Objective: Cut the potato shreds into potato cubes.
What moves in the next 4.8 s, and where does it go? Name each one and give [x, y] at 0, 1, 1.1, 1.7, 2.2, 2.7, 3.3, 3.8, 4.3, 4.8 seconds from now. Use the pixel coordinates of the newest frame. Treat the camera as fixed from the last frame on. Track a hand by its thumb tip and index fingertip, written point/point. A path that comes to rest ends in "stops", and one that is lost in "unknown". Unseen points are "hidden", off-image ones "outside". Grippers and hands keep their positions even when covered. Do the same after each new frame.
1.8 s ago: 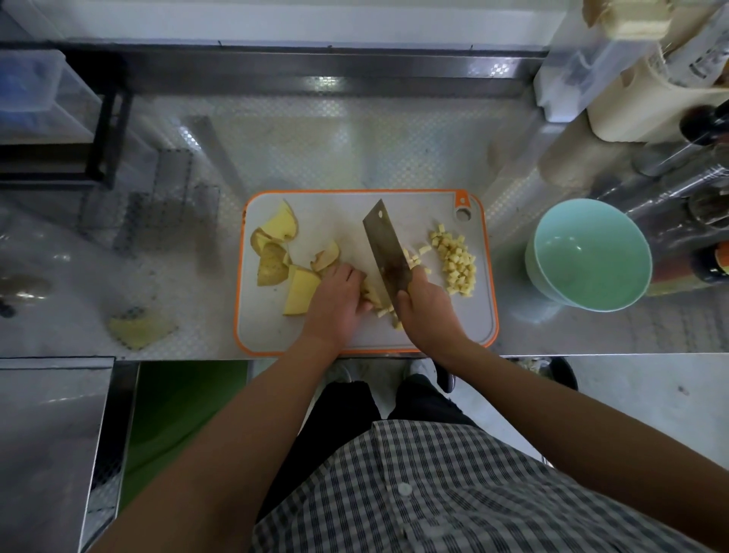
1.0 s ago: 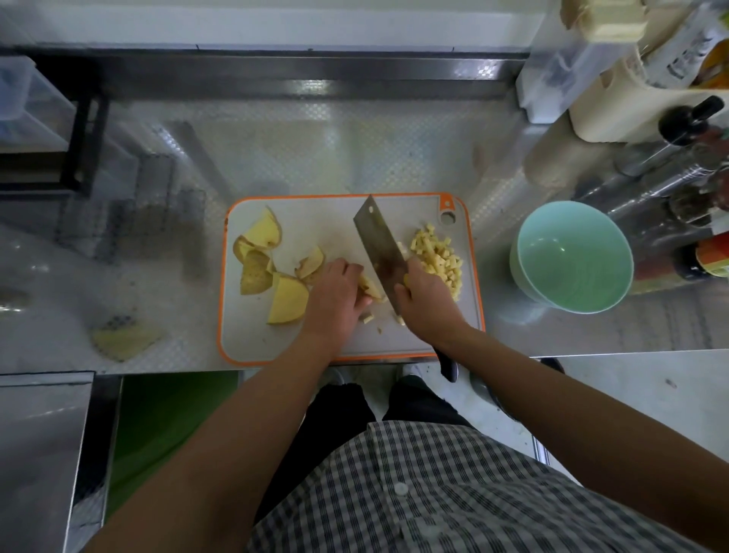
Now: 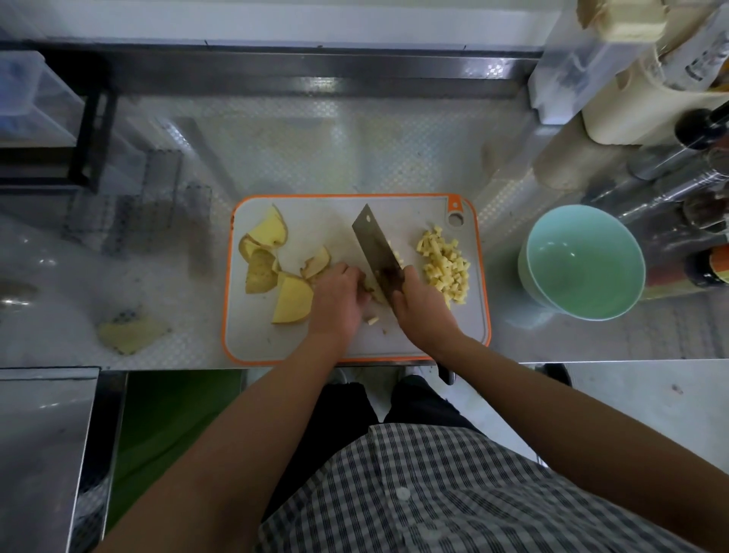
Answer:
cleaver with black handle: [382, 259] [368, 262] [366, 264] [365, 260] [361, 262] [392, 259] [379, 289] [374, 303] [385, 288] [412, 266]
bunch of potato shreds: [368, 286] [354, 283] [354, 285] [353, 288] [352, 290] [358, 291] [371, 312] hidden hidden hidden
left hand: [365, 295]/[361, 284] [349, 286]/[342, 286] [346, 285]/[341, 287] [345, 286]/[346, 284] [348, 282]/[348, 281] [383, 322]/[358, 322] [370, 316]/[367, 312] [363, 316]/[360, 317] [349, 304]/[344, 303] [354, 294]/[351, 295]
right hand: [398, 290]/[402, 286] [389, 297]/[392, 293] [387, 299]/[389, 294] [387, 295]/[389, 288] [383, 294]/[386, 287] [407, 287]/[411, 288] [405, 317]/[409, 311] [409, 328]/[403, 313] [408, 313]/[409, 310] [426, 295]/[428, 285]

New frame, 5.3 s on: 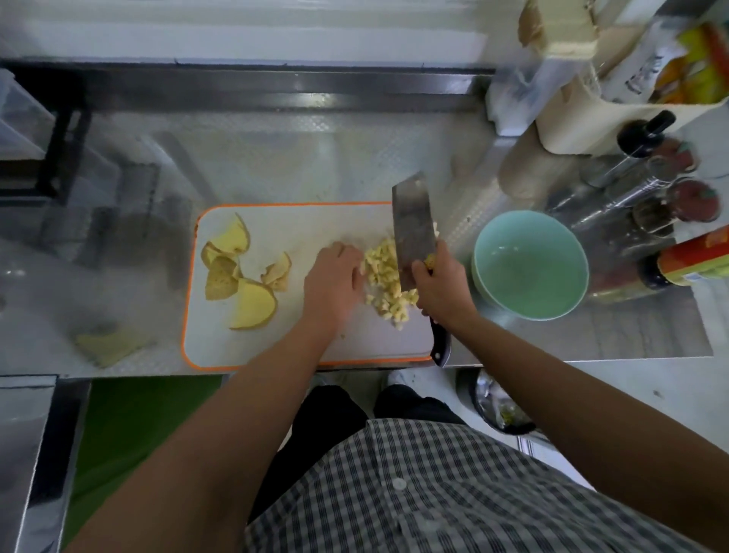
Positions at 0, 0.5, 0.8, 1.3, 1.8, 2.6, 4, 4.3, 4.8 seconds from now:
cleaver with black handle: [415, 237] [435, 231] [416, 222] [339, 271] [352, 264] [341, 265] [330, 274] [329, 283] [325, 278]
long potato strip: hidden [396, 241] [370, 240] [352, 267] [335, 293] [335, 293] [326, 299] stops
left hand: [353, 271]/[357, 263] [377, 266]/[378, 262] [351, 243]/[350, 241] [316, 285]/[321, 282] [332, 301]/[321, 290] [324, 301]/[324, 301] [323, 304]/[315, 299] [318, 305]/[314, 299] [316, 307]/[310, 302]
right hand: [421, 260]/[425, 252] [438, 252]/[444, 254] [423, 249]/[430, 236] [358, 293]/[361, 289] [371, 288]/[373, 282] [365, 291]/[363, 282] [354, 304]/[353, 295] stops

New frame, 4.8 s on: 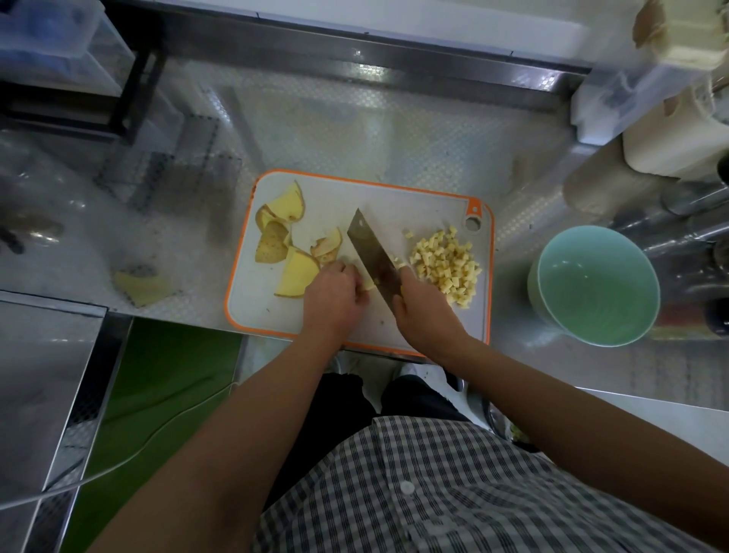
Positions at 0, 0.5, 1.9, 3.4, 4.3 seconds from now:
cleaver with black handle: [377, 261] [390, 252] [377, 263] [394, 257] [395, 242]
long potato strip: [367, 284] [382, 283] hidden hidden hidden
left hand: [361, 288]/[355, 282] [375, 282]/[371, 277] [353, 279]/[353, 270] [379, 244]/[395, 274] [381, 236]/[393, 267]
right hand: [400, 293]/[398, 286] [410, 286]/[409, 275] [395, 294]/[396, 288] [439, 311]/[420, 283] [411, 291]/[388, 262]

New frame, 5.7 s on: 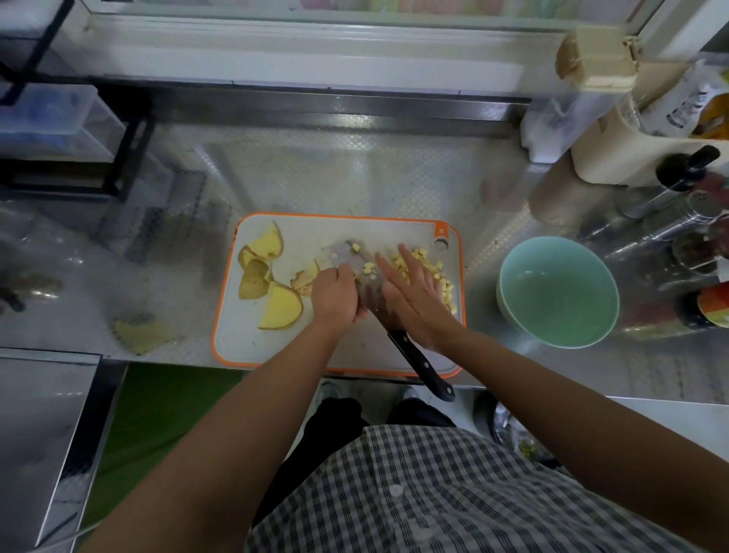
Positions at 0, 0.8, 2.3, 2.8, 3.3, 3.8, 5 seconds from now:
cleaver with black handle: [367, 285] [370, 298] [363, 275] [398, 245] [358, 258] [356, 266] [357, 268]
thin pale potato slice: hidden hidden hidden hidden hidden [322, 274] [354, 299]
pile of diced potato: [432, 278] [428, 277] [411, 286] [415, 277] stops
left hand: [341, 266]/[361, 300] [345, 267]/[361, 303] [327, 252]/[354, 289] [354, 237]/[375, 255] [301, 291]/[292, 279] [310, 288]/[307, 280] [314, 281]/[302, 270]
right hand: [386, 281]/[375, 255] [371, 269]/[366, 244] [409, 278]/[414, 256] [413, 286]/[413, 290] [375, 293]/[384, 304] [377, 295]/[383, 310] [383, 293]/[391, 306]

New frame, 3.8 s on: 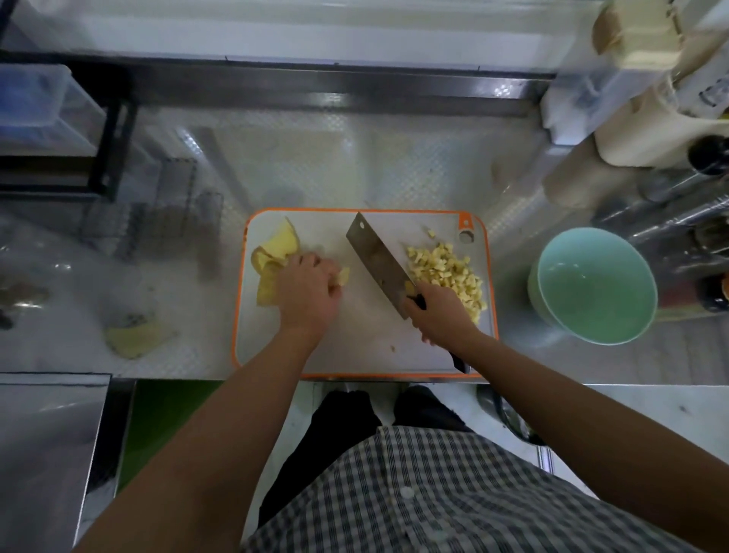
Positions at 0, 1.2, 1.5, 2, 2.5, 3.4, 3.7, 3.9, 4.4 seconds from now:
cleaver with black handle: [384, 267] [386, 269] [384, 266] [405, 267] [405, 277] [399, 286] [390, 286] stops
small potato slice with brown skin: [337, 276] [334, 279] [355, 283] [363, 299] [370, 312] [383, 303] [386, 306] [385, 303] [380, 302]
thin pale potato slice: [344, 275] [380, 300] [380, 300] [380, 300] [380, 305] hidden hidden hidden hidden
left hand: [333, 290]/[329, 282] [337, 283]/[322, 271] [353, 291]/[341, 270] [364, 305]/[344, 290] [374, 316]/[349, 300] [387, 310]/[368, 290] [381, 307]/[372, 298] stops
right hand: [407, 296]/[415, 312] [415, 294]/[423, 307] [415, 292]/[418, 307] [425, 298]/[428, 308] [431, 305]/[431, 314] [429, 310]/[432, 317] [423, 310]/[423, 311] stops

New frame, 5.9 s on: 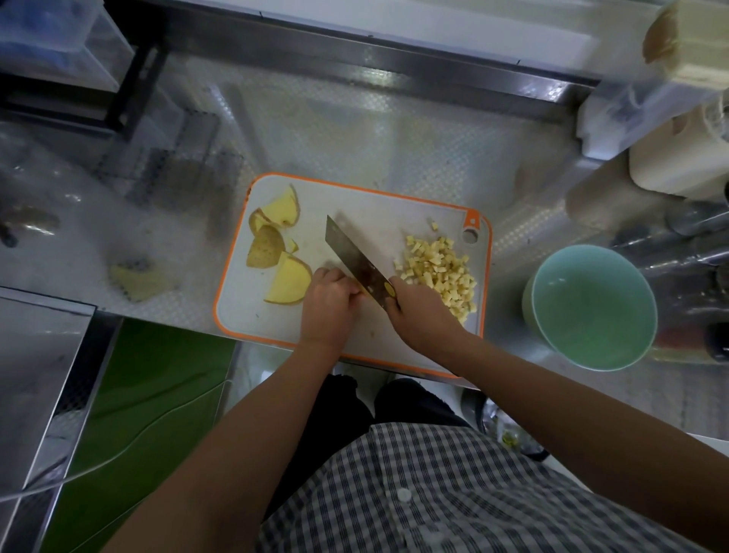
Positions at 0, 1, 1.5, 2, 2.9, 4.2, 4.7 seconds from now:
cleaver with black handle: [362, 266] [364, 262] [367, 252] [407, 235] [374, 253] [365, 261] [365, 261]
small potato slice with brown skin: [359, 287] [362, 285] [372, 285] [381, 285] [368, 280] [358, 287] [357, 289]
left hand: [349, 307]/[354, 301] [351, 301]/[360, 296] [352, 296]/[357, 294] [360, 292]/[372, 276] [356, 294]/[357, 286] [351, 296]/[348, 281] [350, 297]/[352, 284]
right hand: [390, 293]/[392, 295] [393, 296]/[395, 295] [391, 286]/[392, 286] [423, 271]/[428, 283] [399, 295]/[398, 291] [390, 298]/[389, 294] [387, 297]/[388, 293]

